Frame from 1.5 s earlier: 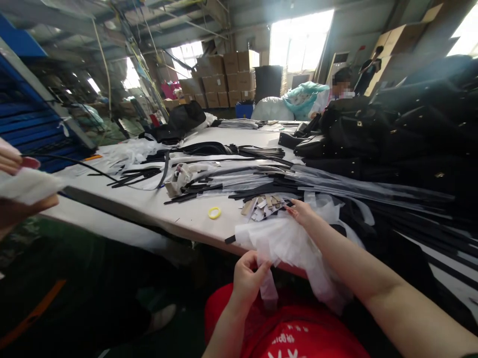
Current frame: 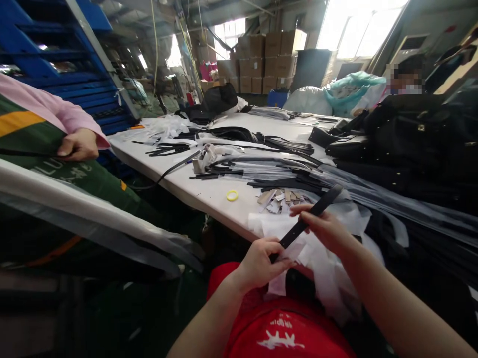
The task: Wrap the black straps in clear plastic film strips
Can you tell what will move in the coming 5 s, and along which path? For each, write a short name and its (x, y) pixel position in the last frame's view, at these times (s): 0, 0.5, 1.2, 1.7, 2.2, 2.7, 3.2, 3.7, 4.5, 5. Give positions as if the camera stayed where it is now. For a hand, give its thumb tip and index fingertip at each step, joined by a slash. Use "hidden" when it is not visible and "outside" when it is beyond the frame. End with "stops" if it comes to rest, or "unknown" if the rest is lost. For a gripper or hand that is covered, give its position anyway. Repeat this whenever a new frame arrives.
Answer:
clear plastic film strip: (278, 283) (276, 265) (291, 268) (279, 290) (290, 272) (303, 258) (321, 257) (328, 255) (433, 168) hidden
black strap: (308, 218) (356, 222) (338, 228) (312, 238) (321, 226) (341, 213) (353, 220) (342, 234) (442, 170) hidden
left hand: (296, 263)/(283, 269) (288, 269)/(278, 270) (304, 265)/(296, 271) (306, 253)/(299, 261) (309, 250)/(298, 259) (322, 246)/(307, 251) (346, 237)/(325, 242) (356, 233)/(335, 237) (321, 167)/(323, 147) (342, 229)/(343, 225)
right hand: (301, 213)/(292, 209) (382, 203)/(363, 209) (341, 221)/(324, 221) (318, 233)/(307, 228) (321, 227)/(306, 218) (346, 212)/(327, 199) (380, 195)/(349, 192) (360, 206)/(335, 209) outside (432, 237)/(424, 237)

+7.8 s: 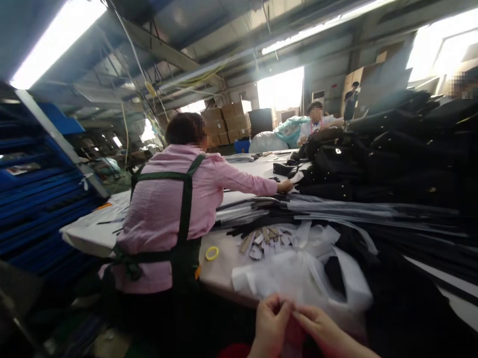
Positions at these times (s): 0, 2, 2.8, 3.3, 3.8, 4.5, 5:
clear plastic film strip: (291, 328) (293, 317) (295, 342) (282, 283) (262, 309) (228, 332) (257, 302)
black strap: hidden hidden hidden hidden hidden (256, 225) (301, 235)
left hand: (295, 299)/(294, 310) (301, 314)/(293, 320) (301, 326)/(292, 328) (284, 296)/(276, 302) (246, 277)/(248, 278) (230, 309)/(229, 322) (262, 311)/(261, 320)
right hand: (290, 312)/(285, 328) (283, 321)/(281, 317) (304, 251)/(296, 247) (286, 255)/(287, 261) (258, 288)/(259, 283) (256, 218)/(257, 220) (304, 226)/(307, 221)

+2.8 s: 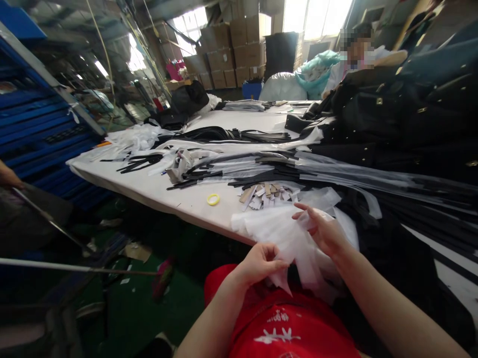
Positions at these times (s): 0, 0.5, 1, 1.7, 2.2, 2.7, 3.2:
clear plastic film strip: (282, 276) (278, 236) (263, 251) (236, 262) (262, 244) (265, 262) (270, 269)
black strap: hidden hidden hidden (263, 179) (330, 190) (326, 204) (289, 228)
left hand: (291, 267)/(280, 266) (279, 245)/(270, 248) (244, 224)/(246, 226) (227, 247)/(225, 255) (257, 252)/(254, 258) (265, 259)/(265, 262) (277, 254)/(275, 265)
right hand: (307, 209)/(297, 205) (286, 211)/(286, 216) (253, 234)/(255, 230) (259, 173)/(260, 176) (322, 184)/(326, 179) (323, 197)/(325, 193) (288, 215)/(277, 212)

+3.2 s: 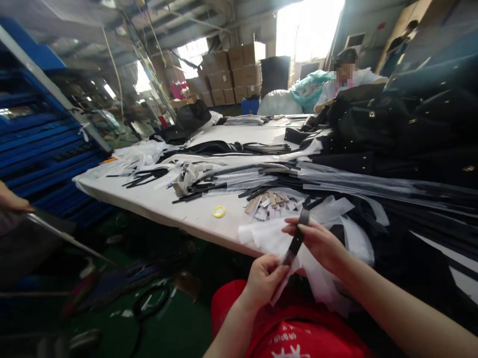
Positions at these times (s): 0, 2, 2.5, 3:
clear plastic film strip: (282, 281) (368, 212) (394, 216) (378, 177)
black strap: (298, 237) (365, 214) (388, 218) (374, 176)
right hand: (298, 223)/(287, 221) (448, 147)/(421, 163) outside outside

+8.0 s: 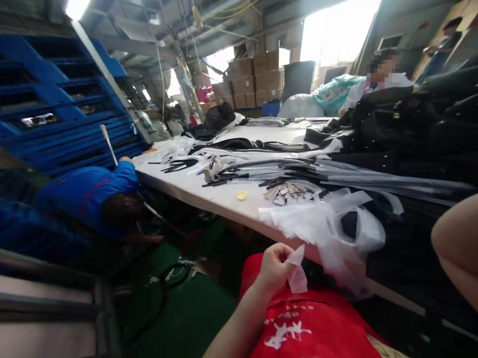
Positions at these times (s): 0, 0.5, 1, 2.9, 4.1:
clear plastic film strip: (297, 271) (309, 247) (303, 240) hidden (286, 231)
black strap in clear film: hidden hidden hidden (318, 171) (347, 193)
left hand: (302, 252)/(295, 262) (316, 235)/(305, 245) (308, 228)/(302, 236) unknown

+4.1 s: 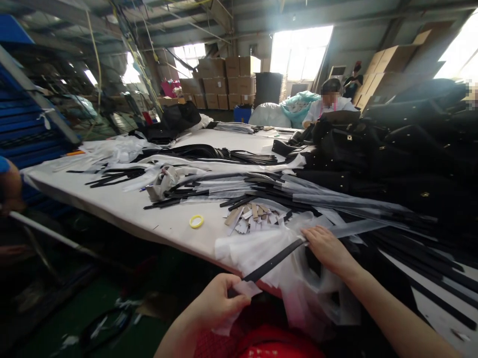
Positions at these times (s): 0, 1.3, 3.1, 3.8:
clear plastic film strip: (240, 296) (248, 319) (237, 299) (254, 290)
black strap in clear film: (314, 239) (315, 253) hidden (318, 176)
left hand: (258, 301)/(246, 306) (261, 318)/(252, 322) (256, 276)/(252, 282) (256, 290)/(257, 290)
right hand: (310, 240)/(299, 232) (308, 255)/(307, 261) unknown

